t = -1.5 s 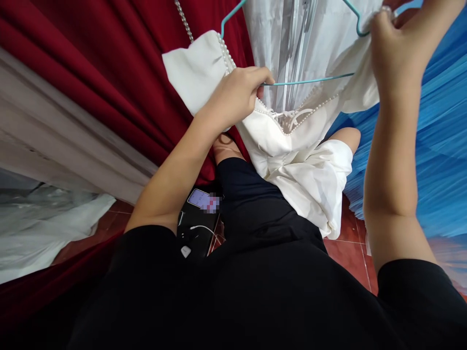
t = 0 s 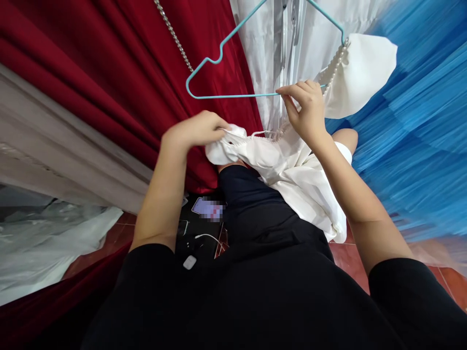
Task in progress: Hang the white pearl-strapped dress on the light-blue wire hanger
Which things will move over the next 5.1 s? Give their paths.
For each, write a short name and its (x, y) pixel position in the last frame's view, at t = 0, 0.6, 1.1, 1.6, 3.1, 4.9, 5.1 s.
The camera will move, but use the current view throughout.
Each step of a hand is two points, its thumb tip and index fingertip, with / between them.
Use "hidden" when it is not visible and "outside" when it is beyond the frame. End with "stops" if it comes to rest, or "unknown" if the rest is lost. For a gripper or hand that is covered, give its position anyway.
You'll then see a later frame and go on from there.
light-blue wire hanger: (281, 53) (271, 54) (262, 59) (291, 58) (297, 50) (276, 58) (280, 61)
left hand: (222, 132)/(229, 135) (257, 110)/(268, 94) (245, 103)/(255, 91) (260, 105)/(277, 93) (251, 61)/(258, 46) (269, 103)/(283, 105) (268, 102)/(281, 103)
right hand: (284, 93)/(274, 93) (335, 57)/(343, 13) (375, 45)/(359, 43) (302, 105)/(300, 94) (290, 99)/(287, 100) (318, 51)/(313, 37) (293, 83)/(285, 76)

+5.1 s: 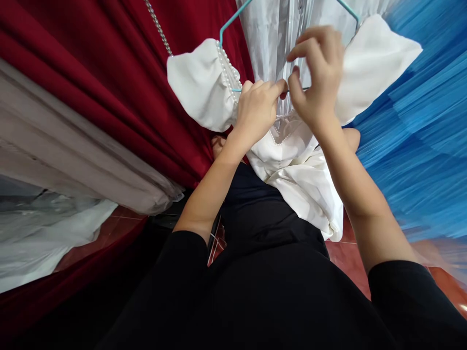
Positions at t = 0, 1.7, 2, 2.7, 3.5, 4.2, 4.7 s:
white pearl-strapped dress: (288, 161) (292, 167) (295, 166) (301, 169) (294, 178) (286, 169) (285, 171)
light-blue wire hanger: (286, 51) (289, 52) (285, 52) (289, 44) (294, 46) (301, 47) (305, 51)
left hand: (271, 96)/(285, 98) (269, 95)/(277, 96) (270, 95)/(273, 96) (267, 96)/(276, 96) (243, 122)/(244, 116) (184, 51)/(190, 37) unknown
right hand: (298, 76)/(291, 67) (297, 91)/(290, 73) (346, 66)/(356, 22) (333, 112)/(321, 112) (294, 103)/(283, 83) (293, 104)/(282, 84) (298, 102)/(283, 87)

